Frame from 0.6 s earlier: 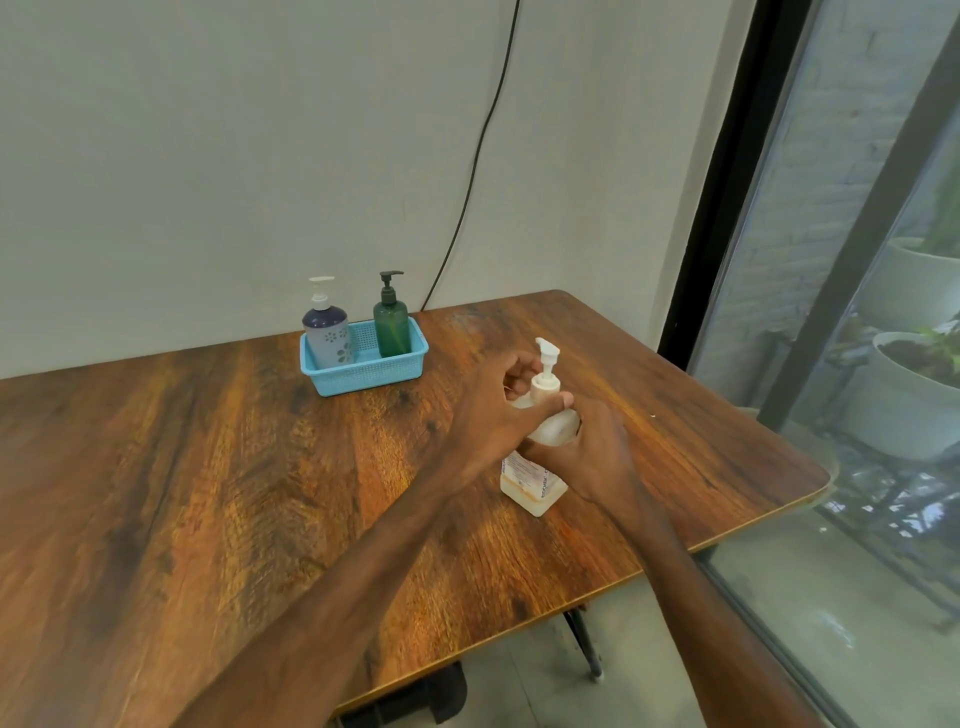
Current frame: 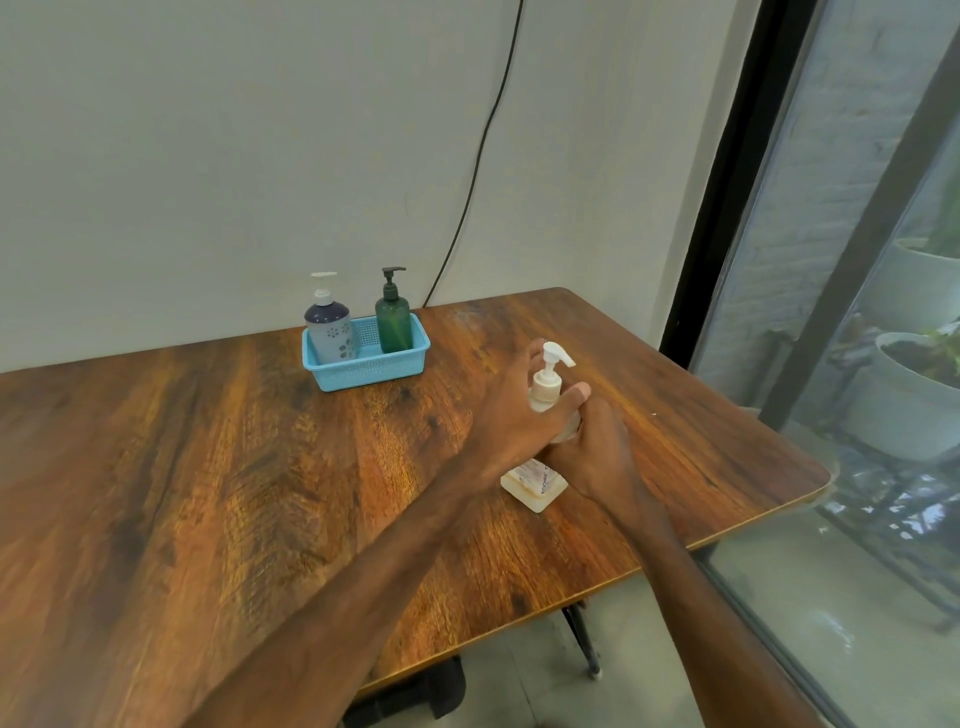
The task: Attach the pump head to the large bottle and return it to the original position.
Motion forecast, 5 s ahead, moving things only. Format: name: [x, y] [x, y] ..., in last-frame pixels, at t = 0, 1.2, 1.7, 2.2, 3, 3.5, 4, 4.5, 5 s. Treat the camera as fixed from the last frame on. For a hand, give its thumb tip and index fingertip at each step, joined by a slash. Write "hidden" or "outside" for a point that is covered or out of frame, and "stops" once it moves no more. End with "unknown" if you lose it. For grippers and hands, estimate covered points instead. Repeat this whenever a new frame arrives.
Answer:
large translucent white bottle: [542, 453] [541, 449] [540, 450] [542, 448] [539, 448] [543, 453] [541, 455] [551, 388] [556, 283]
white pump head: [550, 366] [548, 365] [550, 366] [550, 365] [550, 365] [555, 367] [554, 368] [561, 318] [574, 229]
left hand: [586, 389]/[551, 343] [574, 412]/[545, 353] [563, 406]/[548, 350] [582, 392]/[549, 350] [562, 397]/[556, 387] [564, 401]/[557, 380] [579, 402]/[534, 397] [505, 384]/[492, 383] [527, 378]/[509, 342]
right hand: [527, 431]/[538, 410] [522, 432]/[533, 413] [518, 435]/[534, 410] [520, 438]/[542, 411] [517, 439]/[538, 395] [543, 459]/[539, 387] [522, 491]/[552, 437] [536, 413]/[557, 380] [538, 299]/[564, 287]

